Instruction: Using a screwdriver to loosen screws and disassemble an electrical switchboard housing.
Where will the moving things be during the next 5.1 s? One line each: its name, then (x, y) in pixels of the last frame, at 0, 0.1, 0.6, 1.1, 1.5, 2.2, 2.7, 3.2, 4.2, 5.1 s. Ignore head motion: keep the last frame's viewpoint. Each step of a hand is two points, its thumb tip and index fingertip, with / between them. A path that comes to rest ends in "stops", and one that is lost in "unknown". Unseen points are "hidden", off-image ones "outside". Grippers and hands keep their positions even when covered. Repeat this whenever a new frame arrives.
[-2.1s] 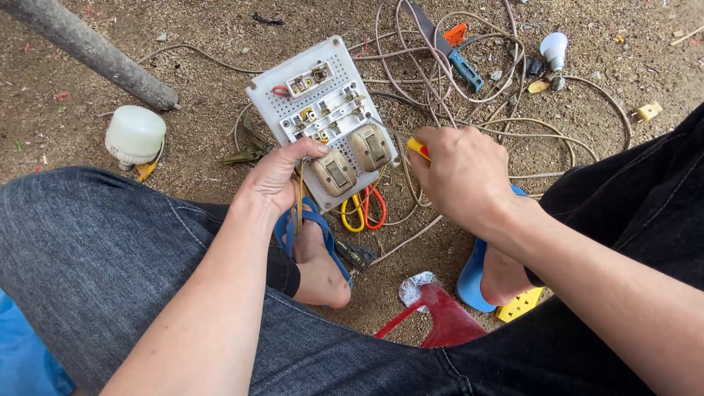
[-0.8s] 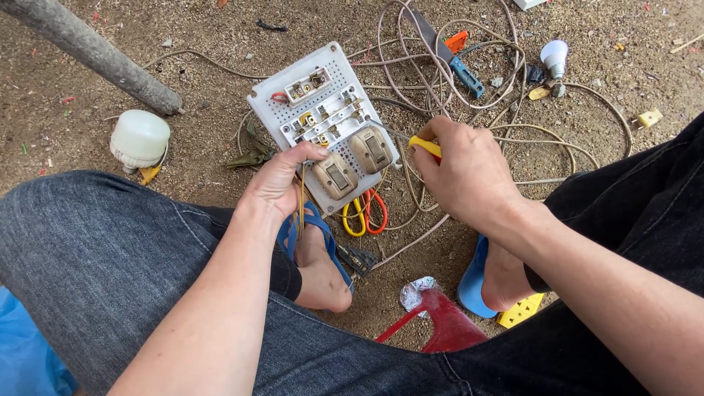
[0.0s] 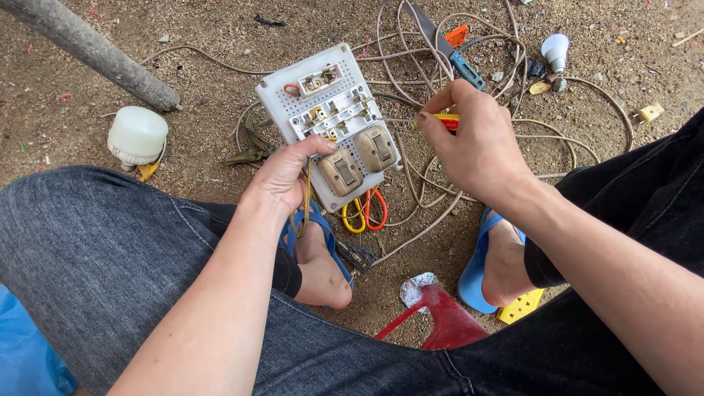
white electrical switchboard: (329, 124) (331, 125) (333, 126) (335, 128) (338, 135) (323, 109) (324, 113) (325, 114) (332, 121) (338, 136)
yellow and red screwdriver: (436, 120) (436, 120) (433, 113) (428, 118) (425, 122) (409, 101) (408, 113) (408, 121) (424, 98) (439, 131)
left hand: (336, 149)/(327, 135) (337, 148)/(327, 132) (335, 152)/(340, 132) (336, 155)/(341, 137) (336, 158)/(343, 145) (318, 145)/(326, 124) (322, 149)/(327, 131) (322, 149)/(327, 132) (328, 153)/(336, 129) (343, 162)/(336, 144)
right hand: (429, 121)/(427, 112) (428, 122)/(428, 113) (437, 111)/(449, 105) (442, 113)/(437, 112) (433, 123)/(426, 119) (418, 98)/(428, 86) (403, 119)/(403, 106) (407, 127)/(401, 120) (421, 87)/(416, 89) (443, 111)/(441, 131)

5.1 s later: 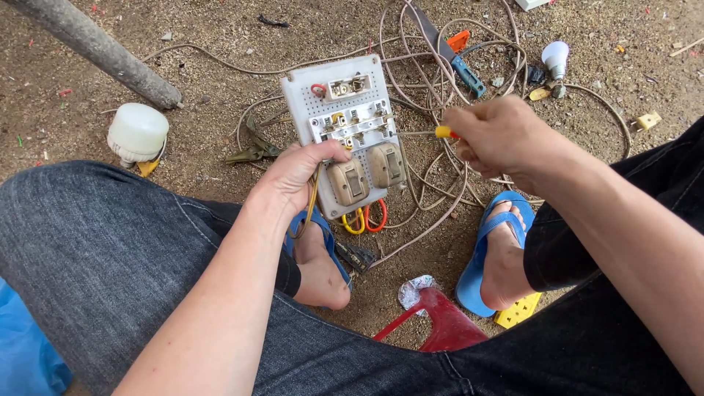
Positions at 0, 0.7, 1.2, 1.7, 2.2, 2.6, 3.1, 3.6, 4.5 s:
white electrical switchboard: (343, 134) (331, 146) (335, 118) (347, 160) (344, 141) (353, 163) (335, 133) (341, 151) (324, 111)
yellow and red screwdriver: (445, 132) (427, 165) (433, 157) (431, 173) (432, 171) (433, 186) (424, 166) (426, 169) (427, 99)
left hand: (348, 160)/(341, 142) (343, 165)/(334, 150) (344, 150)/(337, 130) (351, 183)/(349, 163) (352, 170)/(346, 150) (357, 188)/(355, 166) (346, 160)/(338, 140) (350, 177)/(346, 155) (323, 133)/(312, 122)
right hand: (451, 112)/(447, 132) (423, 171)/(421, 174) (430, 149)/(422, 160) (428, 179)/(436, 184) (427, 163)/(413, 174) (425, 191)/(435, 198) (432, 155)/(409, 176) (426, 180)/(430, 175) (443, 87)/(427, 85)

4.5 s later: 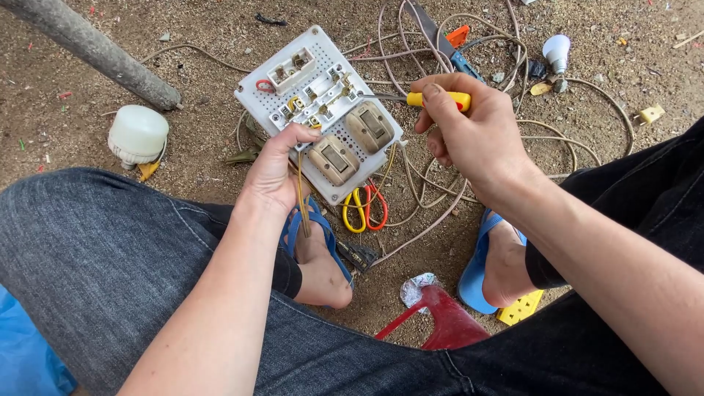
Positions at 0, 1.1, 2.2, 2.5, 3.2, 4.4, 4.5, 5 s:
white electrical switchboard: (319, 114) (319, 103) (314, 105) (312, 106) (317, 108) (340, 136) (336, 127) (350, 154)
yellow and red screwdriver: (420, 100) (425, 95) (416, 111) (412, 113) (431, 110) (442, 157) (445, 150) (436, 174)
left hand: (318, 137)/(308, 125) (320, 141)/(328, 115) (311, 140)/(318, 116) (302, 140)/(310, 109) (312, 145)/(320, 122) (353, 160)/(345, 141) (349, 151)/(341, 130) (356, 180)/(352, 158)
right hand: (435, 88)/(420, 86) (432, 77)/(418, 86) (415, 120)/(404, 100) (412, 123)/(400, 105) (437, 114)/(427, 99) (441, 137)/(430, 165) (451, 131)/(433, 156) (437, 184)/(455, 205)

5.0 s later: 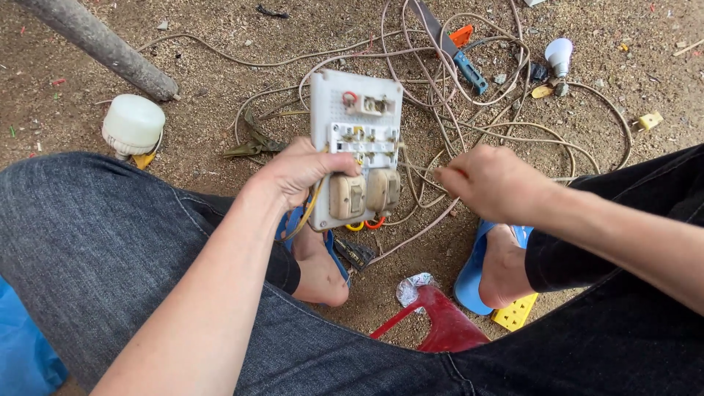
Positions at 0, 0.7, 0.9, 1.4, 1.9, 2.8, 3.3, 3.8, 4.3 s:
white electrical switchboard: (354, 147) (325, 92) (329, 95) (332, 93) (332, 93) (339, 123) (334, 106) (331, 115) (349, 126)
yellow and red screwdriver: (440, 171) (444, 112) (444, 106) (443, 109) (436, 106) (434, 142) (451, 85) (412, 152) (400, 142)
left hand: (359, 174)/(356, 151) (334, 123)/(323, 107) (327, 126)/(332, 114) (329, 131)/(335, 110) (336, 135)/(340, 106) (348, 155)/(343, 135) (328, 147)/(336, 122) (334, 144)/(341, 120) (350, 152)/(358, 133)
right hand: (441, 181)/(457, 202) (443, 92)/(437, 120) (442, 89)/(446, 108) (442, 93)/(447, 105) (446, 99)/(466, 93) (432, 153)/(461, 159) (458, 88)/(470, 136) (400, 147)/(420, 189) (389, 131)/(400, 171)

